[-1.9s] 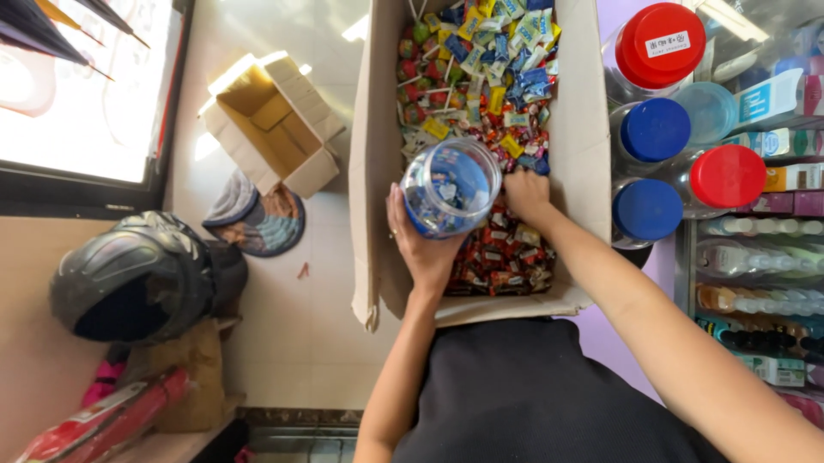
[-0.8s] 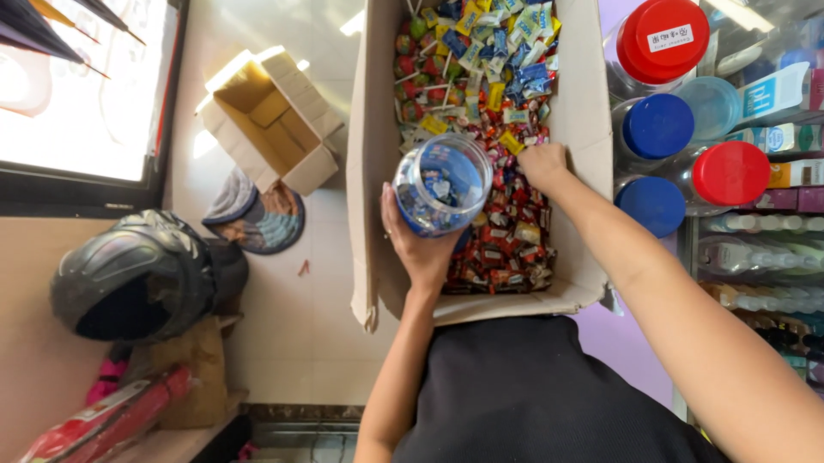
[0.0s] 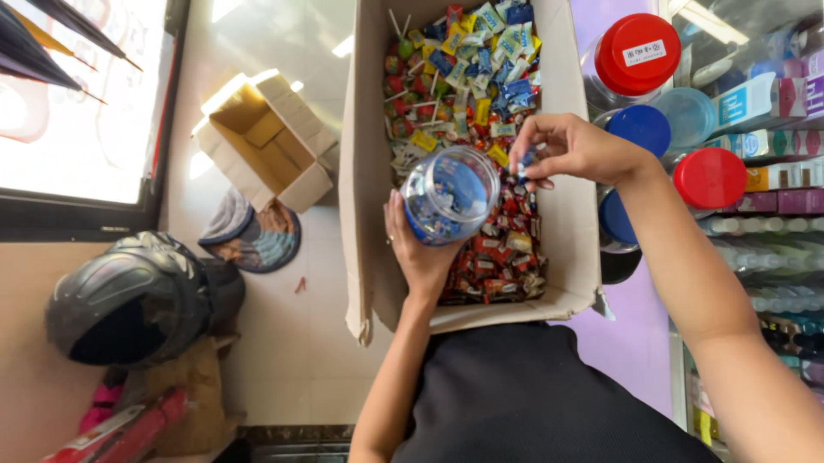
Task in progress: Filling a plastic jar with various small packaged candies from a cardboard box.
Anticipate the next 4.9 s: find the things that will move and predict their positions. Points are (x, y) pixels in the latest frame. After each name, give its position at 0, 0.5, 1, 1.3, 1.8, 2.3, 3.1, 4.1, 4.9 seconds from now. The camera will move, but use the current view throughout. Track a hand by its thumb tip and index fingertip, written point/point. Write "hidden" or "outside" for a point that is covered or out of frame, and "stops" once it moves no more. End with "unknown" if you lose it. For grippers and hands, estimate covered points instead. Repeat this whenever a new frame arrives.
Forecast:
clear plastic jar with blue label: (449, 195) (453, 199) (445, 200) (438, 199) (434, 197) (431, 199) (428, 198) (442, 193) (446, 193)
left hand: (468, 229)/(397, 195) (471, 235)/(403, 195) (465, 237)/(392, 201) (459, 233)/(385, 201) (456, 231)/(382, 201) (455, 233)/(379, 204) (452, 231)/(377, 203) (460, 229)/(389, 193) (461, 233)/(393, 194)
right hand: (530, 173)/(525, 160) (503, 177)/(461, 163) (525, 159)/(521, 159) (524, 144)/(523, 146) (518, 154)/(514, 157) (510, 146)/(518, 137) (537, 181)/(529, 173) (508, 134)/(497, 130) (503, 137)/(506, 129)

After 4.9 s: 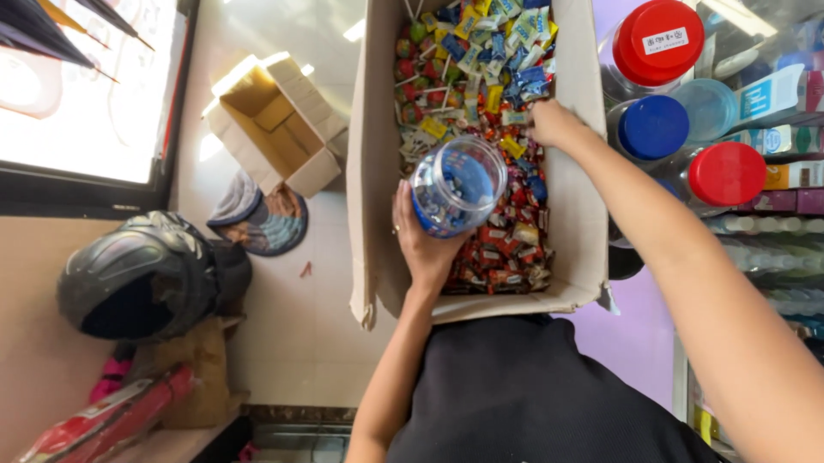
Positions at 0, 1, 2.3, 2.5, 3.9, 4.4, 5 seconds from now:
right hand: (520, 133)/(523, 125) (533, 163)/(531, 156) (538, 177)/(536, 176) (547, 169)/(544, 164) (528, 177)/(528, 166) (531, 171)/(530, 163) (529, 166)/(528, 161)

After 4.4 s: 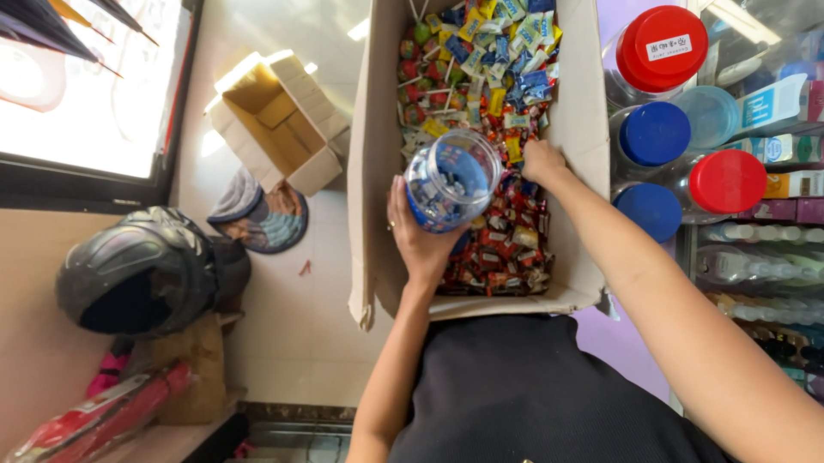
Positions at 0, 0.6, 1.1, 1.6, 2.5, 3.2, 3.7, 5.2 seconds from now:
clear plastic jar with blue label: (452, 180) (451, 180) (446, 181) (445, 179) (440, 179) (440, 178) (437, 180) (409, 182)
blue candy packet: hidden hidden (555, 21) (514, 69) stops
left hand: (467, 221)/(399, 179) (468, 220)/(398, 179) (465, 222)/(394, 182) (463, 218)/(394, 179) (461, 219)/(389, 181) (461, 218)/(387, 181) (458, 216)/(384, 182) (445, 209)/(358, 193)
right hand: (531, 172)/(532, 163) (530, 166)/(529, 161) (553, 26)/(562, 12) (528, 208)/(517, 197) (527, 197)/(526, 198) (524, 161)/(506, 157) (537, 149)/(525, 144) (516, 136)/(506, 139)

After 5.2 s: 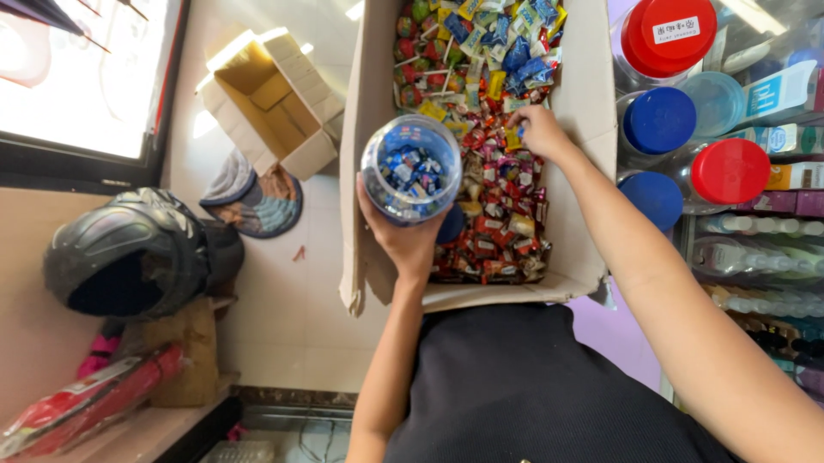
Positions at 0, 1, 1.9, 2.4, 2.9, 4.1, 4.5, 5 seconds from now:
clear plastic jar with blue label: (411, 170) (418, 169) (445, 172) (440, 170) (437, 170) (441, 169) (460, 172) (456, 172)
purple and white wrapped candy: hidden hidden hidden hidden hidden (550, 124) (503, 142) hidden
left hand: (448, 199)/(359, 180) (450, 201)/(365, 178) (468, 206)/(390, 173) (464, 202)/(384, 174) (461, 202)/(382, 173) (463, 206)/(387, 172) (475, 212)/(407, 167) (475, 209)/(402, 168)
right hand: (520, 125)/(509, 127) (523, 154)/(525, 146) (496, 106)/(502, 103) (505, 103)/(511, 105) (530, 175)/(530, 163) (552, 121)/(546, 122) (505, 137)/(509, 125) (525, 120)/(511, 121)

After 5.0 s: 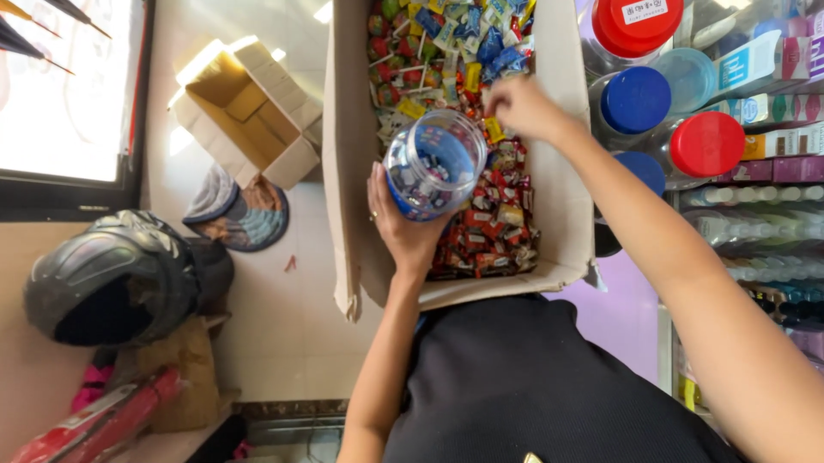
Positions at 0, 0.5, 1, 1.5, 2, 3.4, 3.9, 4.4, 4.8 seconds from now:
clear plastic jar with blue label: (434, 166) (426, 164) (425, 165) (427, 164) (446, 169) (425, 166) (419, 164) stops
pink and white wrapped candy: hidden hidden hidden (510, 136) (466, 163) hidden hidden hidden hidden
red wrapped candy: hidden hidden hidden hidden hidden (507, 134) (514, 14) (506, 33) (506, 33)
left hand: (456, 201)/(379, 167) (446, 201)/(370, 170) (447, 202)/(370, 170) (449, 202)/(372, 169) (462, 208)/(391, 164) (447, 204)/(370, 171) (444, 203)/(366, 171) stops
right hand: (499, 110)/(486, 112) (512, 171)/(511, 174) (512, 180)/(510, 173) (512, 142)/(502, 134) (488, 157)/(469, 133) (502, 127)/(504, 134) (522, 29)/(518, 11) (513, 127)/(506, 119) (512, 148)/(509, 150)

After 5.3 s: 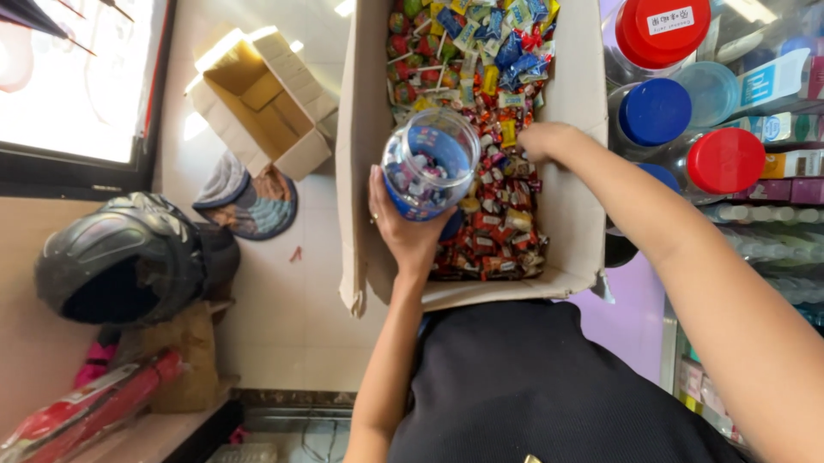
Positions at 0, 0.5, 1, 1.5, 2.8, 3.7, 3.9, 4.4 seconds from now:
clear plastic jar with blue label: (430, 165) (429, 164) (430, 164) (432, 166) (453, 168) (445, 168) stops
left hand: (453, 204)/(376, 170) (453, 203)/(376, 170) (454, 203)/(376, 169) (455, 205)/(379, 170) (472, 205)/(399, 165) (462, 207)/(391, 167) stops
right hand: (533, 158)/(520, 152) (530, 190)/(528, 185) (525, 166)/(526, 169) (527, 169)/(523, 162) (498, 142)/(497, 117) (524, 154)/(523, 133) (525, 148)/(522, 141) (522, 115)/(526, 111)

